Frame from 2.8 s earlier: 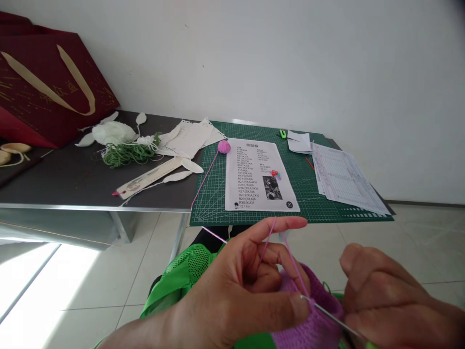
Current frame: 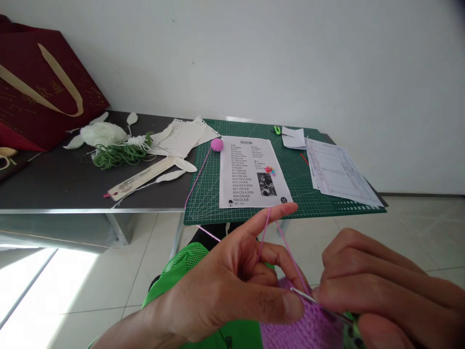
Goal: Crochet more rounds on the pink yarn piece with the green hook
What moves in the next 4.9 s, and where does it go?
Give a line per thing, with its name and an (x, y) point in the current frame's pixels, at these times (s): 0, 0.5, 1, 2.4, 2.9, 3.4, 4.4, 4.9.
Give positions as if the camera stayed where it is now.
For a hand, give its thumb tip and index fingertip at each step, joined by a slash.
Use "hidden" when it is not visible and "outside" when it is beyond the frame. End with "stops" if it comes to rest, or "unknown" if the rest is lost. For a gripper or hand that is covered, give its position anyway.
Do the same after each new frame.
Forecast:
pink crocheted piece: (299, 320) (299, 318) (290, 281) (293, 287) (302, 296) (297, 284) (303, 308) (306, 317)
green crochet hook: hidden hidden hidden hidden (360, 306) (346, 299) hidden hidden
left hand: (317, 323)/(303, 211) (318, 315)/(307, 212) (306, 287)/(283, 195) (305, 268)/(281, 198) (315, 280)/(296, 202) (314, 269)/(267, 190) (328, 301)/(304, 220) (335, 312)/(316, 230)

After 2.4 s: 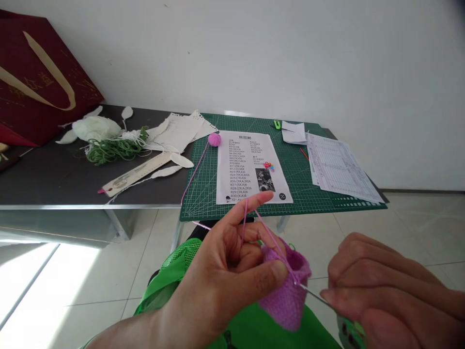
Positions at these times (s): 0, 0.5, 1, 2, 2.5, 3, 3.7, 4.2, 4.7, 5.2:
pink crocheted piece: (286, 288) (294, 298) (289, 284) (295, 310) (297, 319) (296, 304) (281, 281) (275, 281) (246, 171) (227, 159)
green crochet hook: hidden (355, 310) (341, 302) hidden hidden (346, 310) (326, 299) (329, 291) (276, 147) (249, 144)
left hand: (298, 268)/(276, 194) (309, 282)/(291, 199) (308, 269)/(262, 186) (321, 304)/(299, 217) (328, 316)/(311, 228) (320, 312)/(298, 201) (304, 286)/(254, 179) (286, 264)/(271, 176) (242, 136)/(249, 131) (224, 136)/(232, 135)

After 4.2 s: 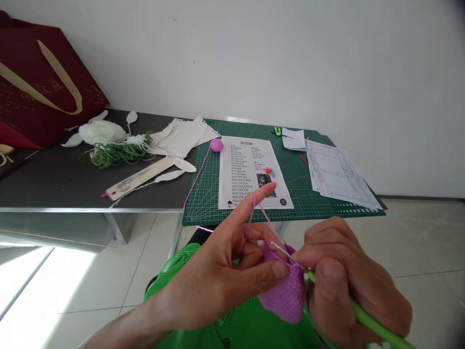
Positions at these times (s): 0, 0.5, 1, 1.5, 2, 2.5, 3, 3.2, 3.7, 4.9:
pink crocheted piece: (282, 285) (251, 177) (231, 164) (231, 167) (231, 168) (230, 169) (229, 169) (230, 171) (229, 172) (226, 164)
green crochet hook: (334, 295) (280, 154) (252, 150) (256, 155) (259, 156) (257, 150) (256, 155) (258, 154) (257, 150) (244, 162)
left hand: (293, 268)/(276, 182) (247, 143)/(254, 139) (228, 142)/(236, 141) (234, 151)/(237, 141) (235, 153)/(237, 141) (235, 155)/(236, 141) (234, 155)/(235, 141) (235, 157)/(236, 143) (234, 156)/(235, 146) (232, 144)/(227, 138)
right hand: (317, 256)/(297, 272) (249, 137)/(243, 139) (229, 139)/(227, 140) (240, 143)/(240, 160) (242, 146)/(241, 160) (242, 144)/(239, 161) (236, 151)/(237, 160) (239, 150)/(240, 163) (242, 149)/(238, 161) (236, 153)/(233, 156)

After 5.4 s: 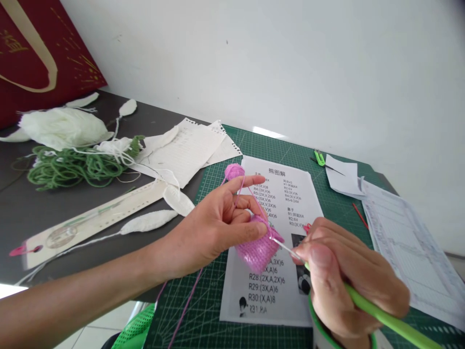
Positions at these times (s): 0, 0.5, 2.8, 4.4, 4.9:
pink crocheted piece: (257, 246) (265, 268) (269, 286) (272, 291) (271, 293)
green crochet hook: (350, 294) (336, 288) hidden (346, 294) (347, 296)
left hand: (286, 228)/(267, 182) (283, 245)/(281, 195) (297, 270)/(288, 188) (293, 282)/(290, 189) (300, 281)/(292, 195)
right hand: (303, 247)/(297, 275) (298, 242)/(293, 260) unknown

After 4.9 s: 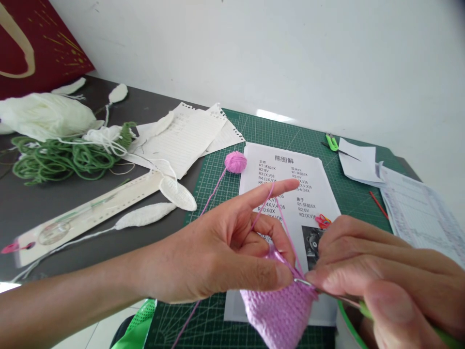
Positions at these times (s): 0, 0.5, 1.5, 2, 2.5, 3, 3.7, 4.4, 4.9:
pink crocheted piece: (280, 302) (267, 239) (273, 262) (287, 281) (284, 293) (293, 291) hidden hidden hidden
green crochet hook: (389, 320) hidden hidden hidden hidden (410, 292) hidden hidden hidden
left hand: (319, 293)/(303, 184) (291, 248)/(286, 156) (300, 241)/(281, 170) (303, 255)/(291, 183) (300, 266)/(303, 188) (316, 262)/(298, 185) unknown

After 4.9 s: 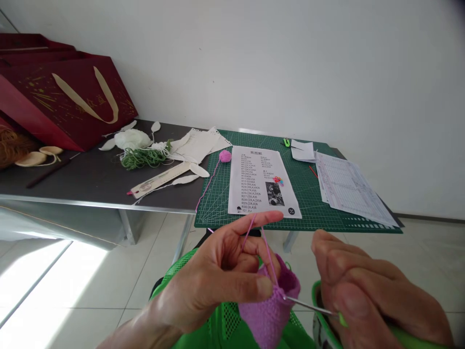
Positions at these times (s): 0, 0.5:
pink crocheted piece: (269, 303) (285, 297)
green crochet hook: (360, 326) (335, 317)
left hand: (286, 290)/(285, 218) (294, 287)/(287, 207)
right hand: (326, 268)/(351, 328) (313, 279)/(308, 307)

